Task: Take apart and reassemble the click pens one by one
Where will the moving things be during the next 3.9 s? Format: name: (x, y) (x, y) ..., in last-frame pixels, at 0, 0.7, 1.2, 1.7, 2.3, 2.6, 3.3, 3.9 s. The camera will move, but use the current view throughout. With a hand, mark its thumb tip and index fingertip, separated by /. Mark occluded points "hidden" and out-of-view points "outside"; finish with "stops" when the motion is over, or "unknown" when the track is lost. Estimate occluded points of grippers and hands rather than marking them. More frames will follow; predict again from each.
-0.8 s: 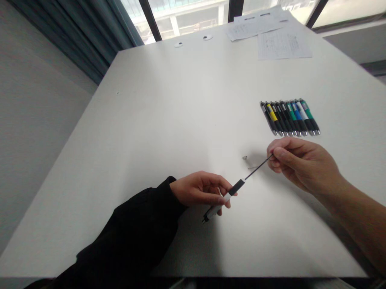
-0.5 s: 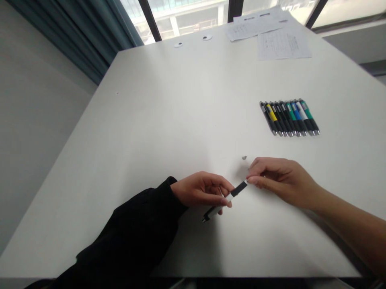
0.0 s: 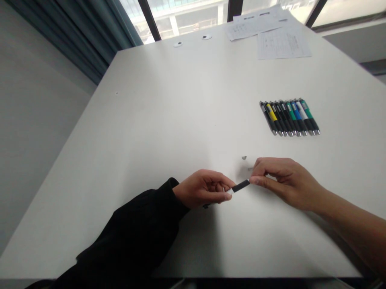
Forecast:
white click pen with black grip: (227, 193) (229, 194) (231, 193) (232, 182) (230, 181) (231, 179) (235, 200) (236, 208)
thin ink refill: hidden hidden hidden hidden hidden (248, 164) (250, 173) (259, 186)
small pen spring: (250, 169) (250, 169) (250, 169) (250, 169) (250, 169) (250, 169) (257, 174) (265, 180)
left hand: (236, 202)/(237, 193) (237, 204)/(239, 196) (237, 203)/(239, 195) (238, 189)/(238, 181) (235, 185)/(241, 178) (235, 186)/(240, 183) (241, 207)/(240, 197) (242, 215)/(243, 208)
right hand: (250, 180)/(258, 187) (250, 185)/(262, 194) (259, 180)/(261, 184) (260, 168)/(264, 176) (255, 170)/(259, 177) (259, 175)/(254, 168) (267, 177)/(269, 178) (269, 176)/(266, 179)

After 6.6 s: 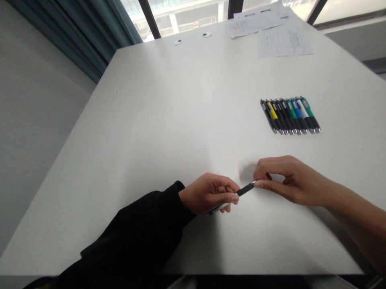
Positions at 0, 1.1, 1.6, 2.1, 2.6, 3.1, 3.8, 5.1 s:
white click pen with black grip: (232, 197) (233, 194) (229, 182) (230, 173) (231, 176) (231, 176) (229, 154) (261, 118)
silver pen tip cone: (254, 183) hidden hidden (239, 208) (236, 211) (236, 210) hidden hidden
left hand: (247, 202)/(240, 202) (244, 203)/(236, 195) (235, 187)/(235, 184) (234, 171)/(224, 141) (238, 178)/(228, 145) (237, 177)/(227, 145) (241, 151)/(222, 126) (210, 235)/(222, 181)
right hand: (254, 186)/(262, 191) (250, 183)/(270, 194) (246, 179)/(262, 195) (236, 194)/(235, 200) (234, 194)/(240, 198) (233, 194)/(241, 198) (237, 175)/(239, 181) (275, 201)/(260, 172)

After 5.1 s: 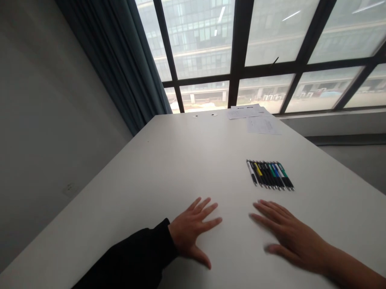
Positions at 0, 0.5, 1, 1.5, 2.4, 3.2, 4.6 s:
bunch of black and yellow pens: (261, 174) (261, 174) (261, 174) (261, 174) (261, 174) (257, 163) (215, 172)
left hand: (209, 275)/(222, 220) (212, 267)/(225, 218) unknown
right hand: (267, 247)/(251, 214) (267, 260)/(248, 213) (267, 259)/(248, 213) (268, 258)/(248, 214) (289, 180)/(291, 180) (275, 175)/(272, 165) (275, 179)/(272, 168)

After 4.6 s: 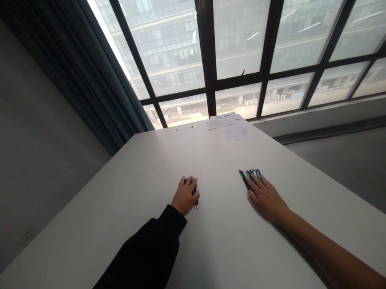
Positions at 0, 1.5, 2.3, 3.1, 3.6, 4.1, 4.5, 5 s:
bunch of black and yellow pens: (192, 192) (155, 201) (155, 201) (155, 201) (155, 201) (156, 200) (155, 202) (153, 205)
bunch of black, green, blue and white pens: (252, 177) (252, 177) hidden (172, 193) (169, 194) (162, 200) stops
green click pen with black grip: (259, 175) (259, 175) hidden (178, 195) (176, 194) (174, 197) stops
left hand: (196, 191)/(201, 182) (236, 186)/(230, 174) (252, 183)/(243, 169) (180, 195)/(179, 182) (179, 193)/(174, 181) (165, 200)/(155, 188) (170, 208)/(163, 189) (198, 273)/(203, 228)
right hand: (250, 190)/(246, 178) (275, 174)/(270, 171) (275, 175)/(270, 174) unknown

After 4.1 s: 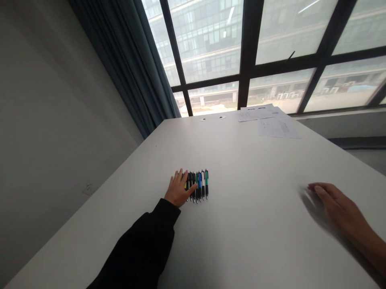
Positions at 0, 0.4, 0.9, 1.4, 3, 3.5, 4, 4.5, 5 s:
green click pen with black grip: (207, 184) (207, 184) (207, 184) (207, 184) (219, 187) (230, 203) (234, 210) (238, 218) (239, 215)
left hand: (196, 184)/(186, 172) (204, 193)/(197, 174) (235, 263)/(239, 221) (236, 264)/(239, 220) (212, 202)/(217, 201) (218, 206)/(219, 205) (257, 227)/(257, 226) (246, 222)/(245, 219) (241, 221)/(237, 216)
right hand: (317, 187)/(310, 189) (290, 207)/(285, 199) (275, 232)/(261, 206) (275, 230)/(262, 206) unknown

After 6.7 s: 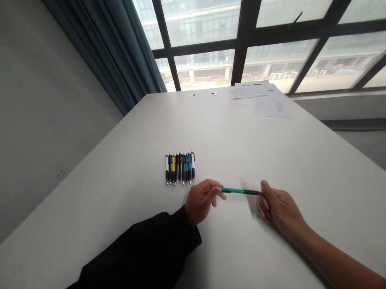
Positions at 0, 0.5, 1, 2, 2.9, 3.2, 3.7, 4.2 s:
green click pen with black grip: (240, 191) (236, 193) (237, 195) (235, 201) (218, 208) stops
left hand: (221, 184)/(221, 189) (216, 181)/(216, 200) (215, 179)/(212, 202) (227, 207)/(243, 200) (236, 206)/(236, 222) stops
right hand: (260, 181)/(266, 208) (257, 189)/(264, 210) (261, 187)/(269, 211) (254, 189)/(255, 212) (242, 206)/(241, 214) (242, 206)/(241, 208) (241, 206)/(244, 211) (242, 206)/(241, 207)

